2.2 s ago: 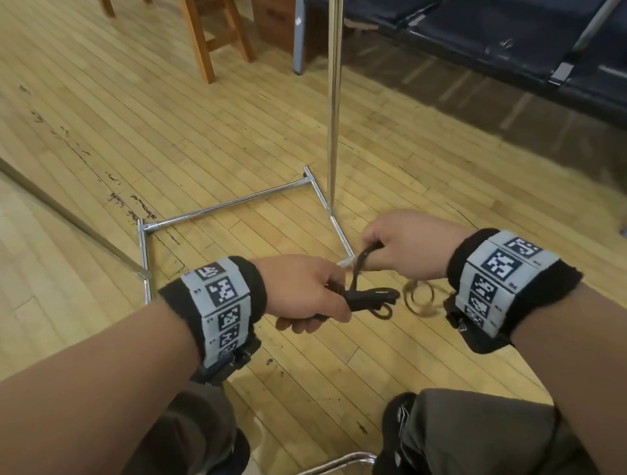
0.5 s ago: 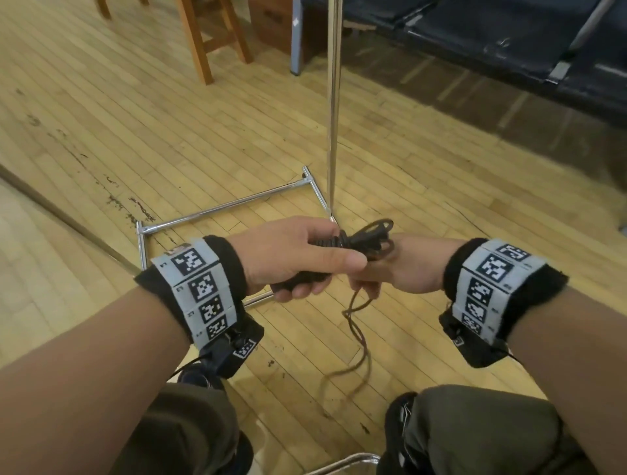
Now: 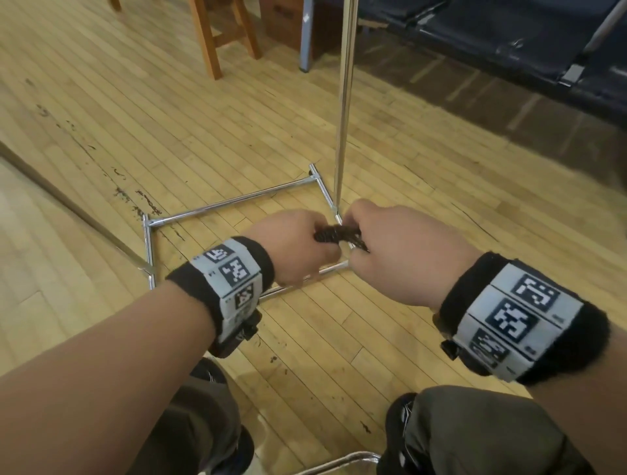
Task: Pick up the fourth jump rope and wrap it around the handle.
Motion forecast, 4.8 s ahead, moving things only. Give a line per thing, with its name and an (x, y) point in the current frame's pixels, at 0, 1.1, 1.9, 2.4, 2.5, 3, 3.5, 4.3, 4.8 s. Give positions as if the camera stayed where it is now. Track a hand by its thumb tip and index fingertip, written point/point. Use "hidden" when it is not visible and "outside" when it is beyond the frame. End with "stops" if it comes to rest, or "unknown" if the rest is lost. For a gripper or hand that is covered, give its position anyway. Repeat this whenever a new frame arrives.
black jump rope: (328, 236) (318, 228) (343, 271) (306, 244) (301, 239) (369, 294) (326, 230) (322, 213) (314, 200)
left hand: (339, 246)/(331, 252) (346, 238)/(343, 232) (367, 256)/(362, 280) (328, 237)/(325, 244) (331, 224)/(327, 226) (402, 317)/(376, 308) (349, 232)/(342, 236) (351, 200)/(346, 212) (338, 187)/(334, 196)
right hand: (353, 244)/(348, 230) (351, 239)/(356, 261) (357, 267)/(360, 281) (338, 235)/(341, 244) (333, 234)/(332, 247) (368, 282)/(370, 278) (353, 230)/(353, 237) (373, 222)/(366, 211) (385, 168)/(379, 166)

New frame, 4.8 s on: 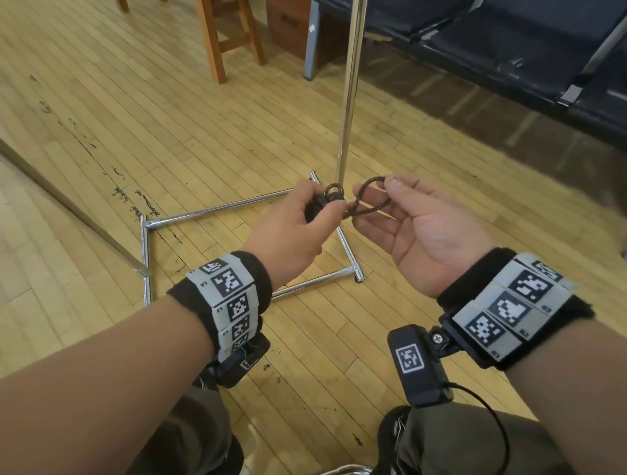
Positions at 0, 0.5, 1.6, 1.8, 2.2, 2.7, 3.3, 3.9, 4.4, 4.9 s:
black jump rope: (315, 212) (318, 217) (356, 237) (367, 231) (352, 245) (343, 250) (338, 255) (320, 256) (324, 223) (323, 227)
left hand: (340, 199)/(335, 208) (346, 208)/(343, 208) (392, 239)/(385, 224) (394, 229)/(389, 221) (381, 209)/(379, 210) (368, 201)/(360, 206) (362, 220)/(357, 219) (352, 221)/(345, 218) (344, 223)/(348, 209) (343, 230)/(351, 197)
right hand: (387, 182)/(381, 180) (374, 206)/(349, 199) (367, 222)/(384, 222) (382, 209)/(384, 214) (402, 203)/(398, 190) (382, 200)/(377, 186) (371, 192)/(359, 207) (360, 197)/(351, 200) (359, 215)/(356, 214) (357, 207)/(345, 200)

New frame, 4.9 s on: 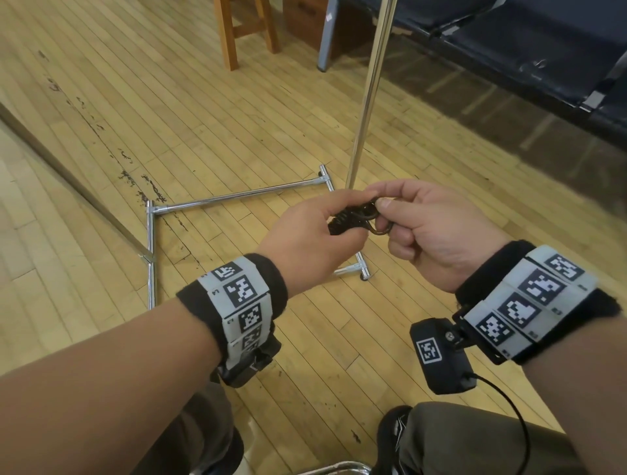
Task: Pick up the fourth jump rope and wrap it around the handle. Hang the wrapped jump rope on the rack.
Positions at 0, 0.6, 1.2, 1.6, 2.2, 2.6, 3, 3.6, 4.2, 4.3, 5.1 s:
black jump rope: (343, 223) (317, 221) (326, 230) (344, 226) (345, 230) (345, 215) (343, 214) (321, 223) outside hidden hidden
left hand: (365, 228)/(375, 194) (348, 215)/(328, 192) (361, 236)/(331, 229) (375, 226)/(343, 232) (357, 233)/(340, 241) (373, 225)/(350, 225) (359, 220)/(351, 213) (358, 209)/(343, 182) unknown
right hand: (380, 205)/(367, 197) (343, 198)/(343, 214) (347, 199)/(348, 211) (386, 163)/(378, 172) (372, 180)/(360, 183) (380, 151)/(382, 150) (361, 172)/(354, 191) (339, 133)/(328, 143) unknown

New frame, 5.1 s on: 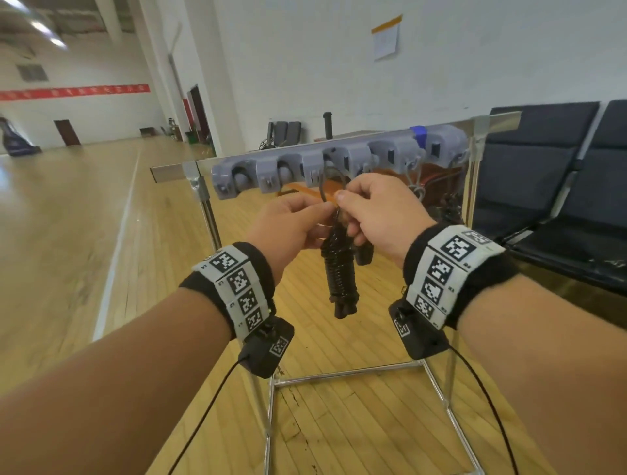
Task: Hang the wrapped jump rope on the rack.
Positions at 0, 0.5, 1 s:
black jump rope: (340, 267) (330, 245) (325, 253)
left hand: (332, 206)/(333, 216) (310, 195)/(313, 200) (307, 205)/(310, 211)

